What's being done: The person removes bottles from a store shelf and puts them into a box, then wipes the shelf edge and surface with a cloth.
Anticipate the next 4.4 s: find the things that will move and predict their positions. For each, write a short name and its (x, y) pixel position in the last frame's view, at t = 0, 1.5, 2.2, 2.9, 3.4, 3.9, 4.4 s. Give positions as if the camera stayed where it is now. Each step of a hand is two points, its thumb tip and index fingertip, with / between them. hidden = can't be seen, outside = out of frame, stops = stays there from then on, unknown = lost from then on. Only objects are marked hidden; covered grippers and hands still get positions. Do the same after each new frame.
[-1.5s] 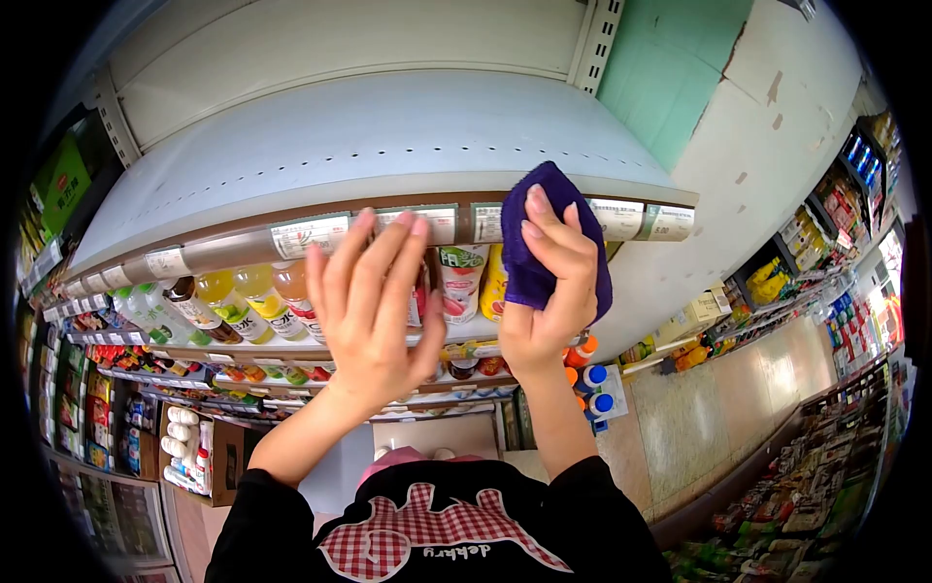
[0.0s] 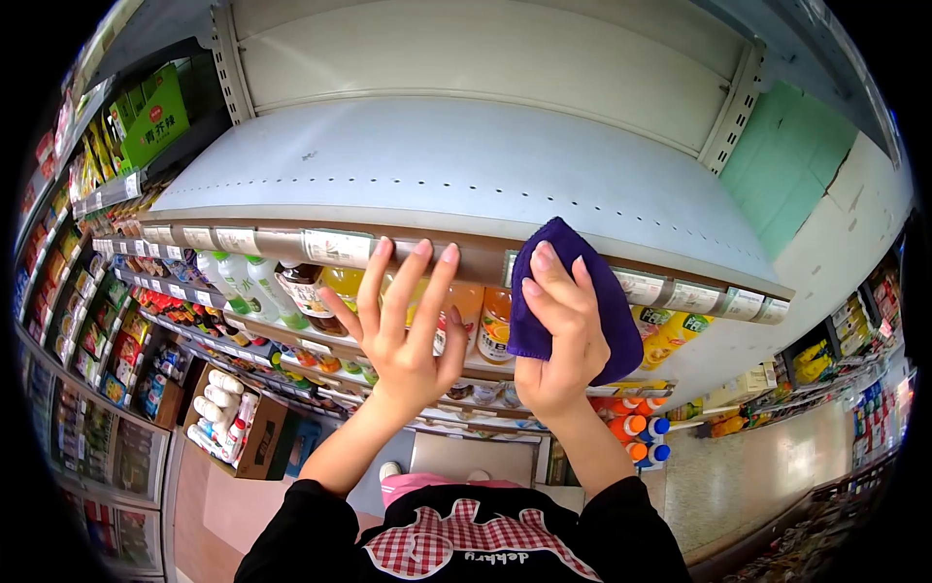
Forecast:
purple cloth: (575, 296) (404, 266) (355, 257) (273, 251) (245, 254) (217, 255) (202, 255)
left hand: (440, 313)/(450, 255) (351, 291)/(344, 242) (328, 292)/(329, 246) (259, 278)/(250, 234) (240, 279)/(232, 236) (215, 274)/(204, 233) (198, 270)/(187, 231)
right hand: (537, 315)/(525, 282) (380, 282)/(371, 266) (334, 274)/(330, 253) (262, 266)/(254, 246) (238, 270)/(224, 243) (211, 268)/(196, 242) (199, 268)/(184, 243)

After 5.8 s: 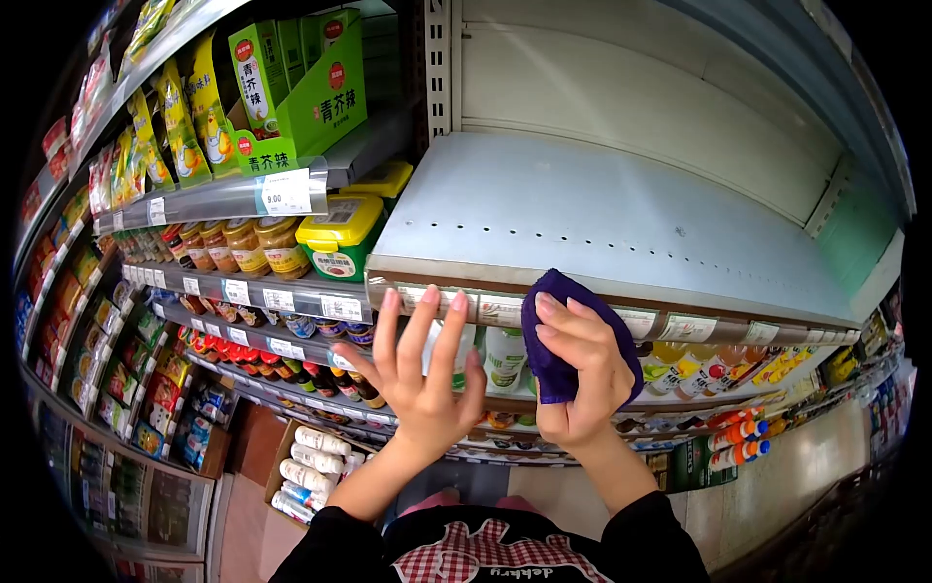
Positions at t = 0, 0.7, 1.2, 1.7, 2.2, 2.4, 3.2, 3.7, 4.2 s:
purple cloth: (580, 335) (473, 322) (404, 320) (457, 359) (525, 422) (508, 438) (432, 421) (464, 421) (453, 471)
left hand: (461, 354)/(463, 301) (404, 352)/(394, 296) (385, 364)/(314, 304) (399, 361)/(376, 303) (432, 397)/(422, 341) (469, 411)/(472, 363) (404, 391)/(398, 373) (431, 431)/(435, 388) (411, 452)/(437, 387)
right hand: (540, 357)/(542, 325) (452, 349)/(446, 310) (381, 348)/(364, 300) (487, 346)/(523, 325) (580, 367)/(560, 330) (556, 396)/(561, 359) (416, 471)/(465, 389) (470, 450)/(486, 407) (488, 484)/(460, 469)

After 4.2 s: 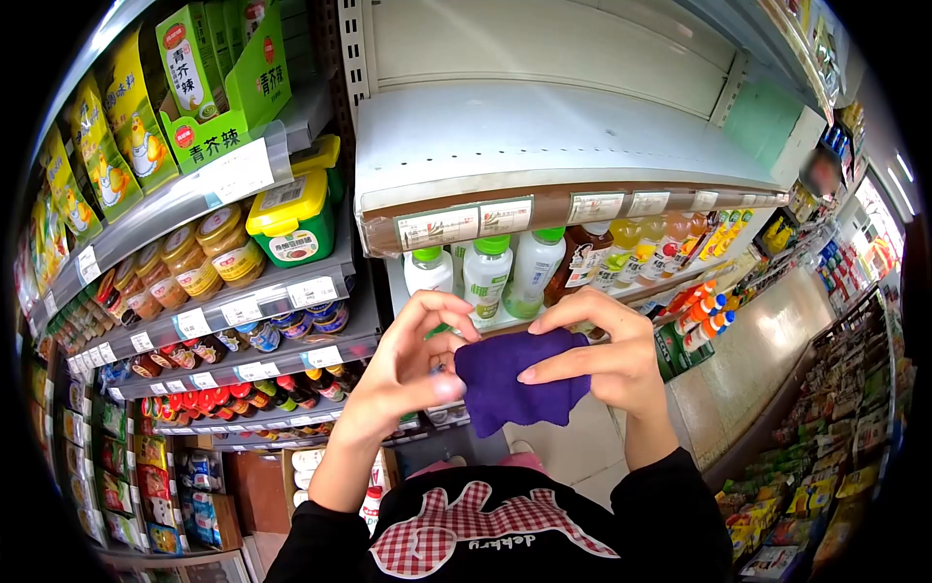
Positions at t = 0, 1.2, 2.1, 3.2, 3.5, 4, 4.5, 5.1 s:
purple cloth: (518, 380) (491, 365) (378, 148) (512, 138) (506, 137) (497, 136) (553, 141) (580, 135)
left hand: (470, 382)/(465, 309) (468, 397)/(461, 348) (510, 318)/(454, 231) (514, 287)/(449, 216) (552, 283)/(522, 213) (549, 273)/(530, 204) (544, 266)/(522, 202) (552, 264)/(530, 197)
right hand: (553, 379)/(529, 370) (517, 424)/(515, 255) (416, 128)/(345, 131) (564, 135)/(521, 150) (551, 136)/(493, 147) (536, 139)/(482, 150) (587, 142)/(558, 156) (616, 137)/(580, 144)

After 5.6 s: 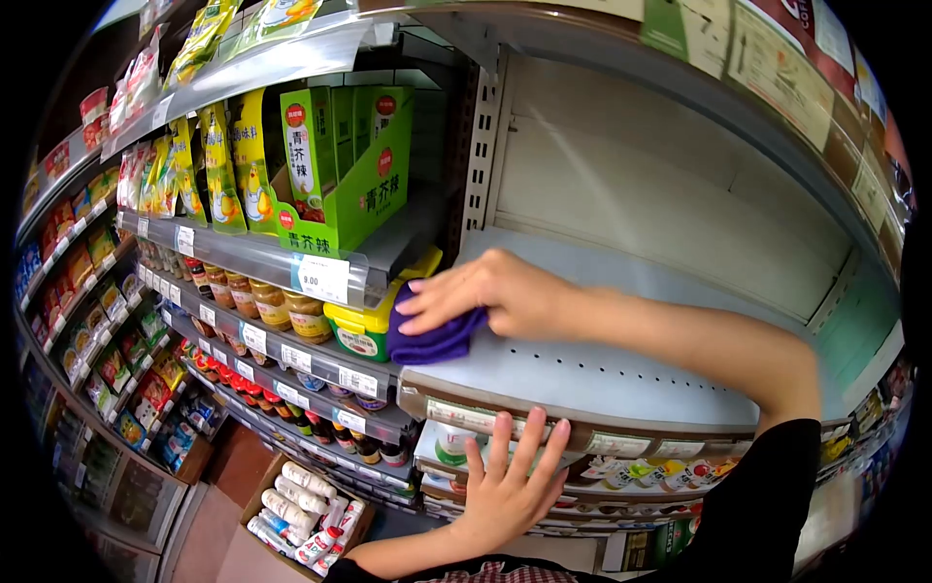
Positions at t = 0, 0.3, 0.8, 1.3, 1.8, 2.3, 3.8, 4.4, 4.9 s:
purple cloth: (434, 324) (446, 309) (492, 205) (487, 232) (474, 336) (478, 342) (694, 387) (670, 382) (779, 398)
left hand: (558, 474)/(556, 426) (555, 470)/(563, 428) (549, 465)/(566, 429) (554, 462)/(563, 428) (555, 460)/(563, 425) (560, 460)/(570, 425) (605, 474)/(600, 409) (699, 459)/(691, 394) (706, 446)/(695, 395)
right hand: (488, 315)/(407, 326) (507, 315)/(426, 315) (527, 202)/(485, 189) (516, 237)/(488, 226) (541, 353)/(456, 353) (536, 350)/(462, 368) (731, 399)/(690, 406) (700, 380)/(668, 396) (793, 404)/(781, 415)

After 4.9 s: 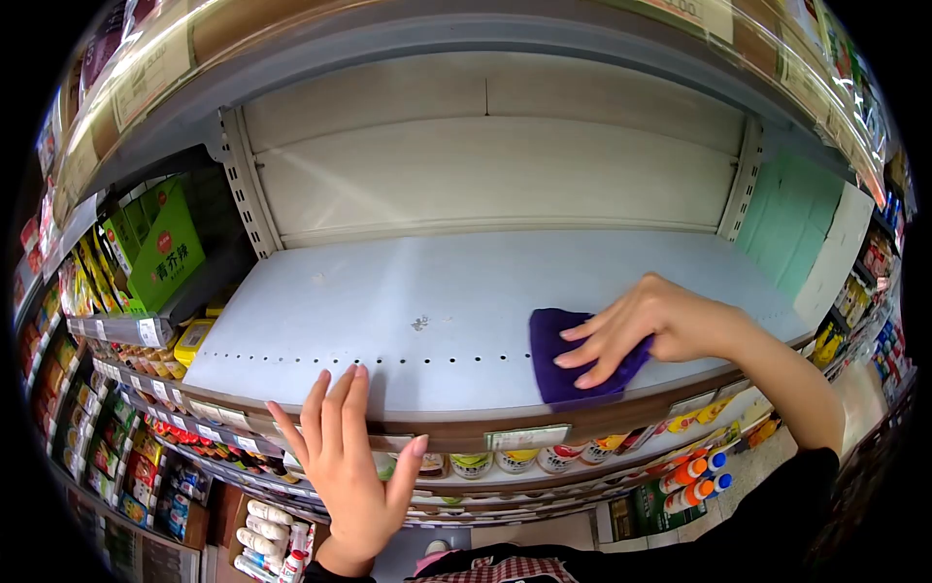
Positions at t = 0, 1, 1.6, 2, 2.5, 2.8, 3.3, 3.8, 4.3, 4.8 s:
purple cloth: (585, 354) (650, 343) (611, 343) (688, 339) (737, 325) (760, 321) (783, 315) (793, 313) (803, 286) (727, 237)
left hand: (424, 437)/(356, 375) (549, 426)/(489, 355) (623, 433)/(595, 338) (658, 405)/(592, 330) (748, 391)/(727, 321) (749, 376)/(746, 313) (759, 368)/(760, 311) (779, 360)/(771, 310) unknown
right hand: (637, 355)/(582, 383) (692, 344)/(651, 365) (660, 345)/(601, 362) (719, 332)/(692, 362) (751, 321)/(738, 341) (775, 317)/(763, 334) (796, 315)/(785, 326) (809, 318)/(796, 325) (816, 283)/(802, 277) (741, 236)/(726, 232)

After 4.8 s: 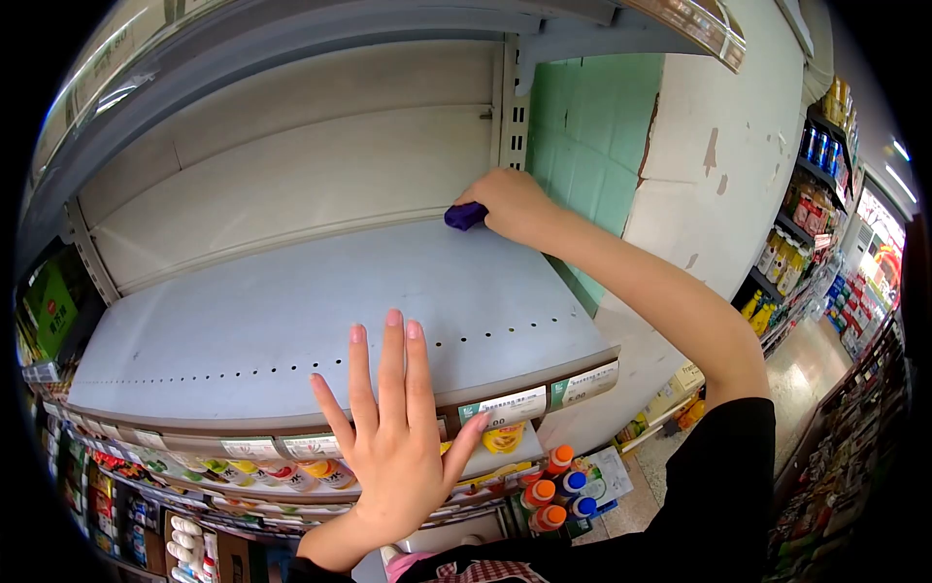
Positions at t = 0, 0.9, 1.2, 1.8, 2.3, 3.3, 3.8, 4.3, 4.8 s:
purple cloth: (466, 216) (573, 308) (521, 257) (415, 224) (427, 286) (313, 253) (118, 314) (67, 361) (71, 362)
right hand: (492, 210)/(464, 210) (634, 293)/(568, 318) (569, 236)/(507, 245) (439, 217)/(413, 220) (475, 291)/(410, 295) (353, 228)/(297, 250) (137, 297)/(105, 314) (77, 347)/(63, 360) (82, 357)/(66, 367)

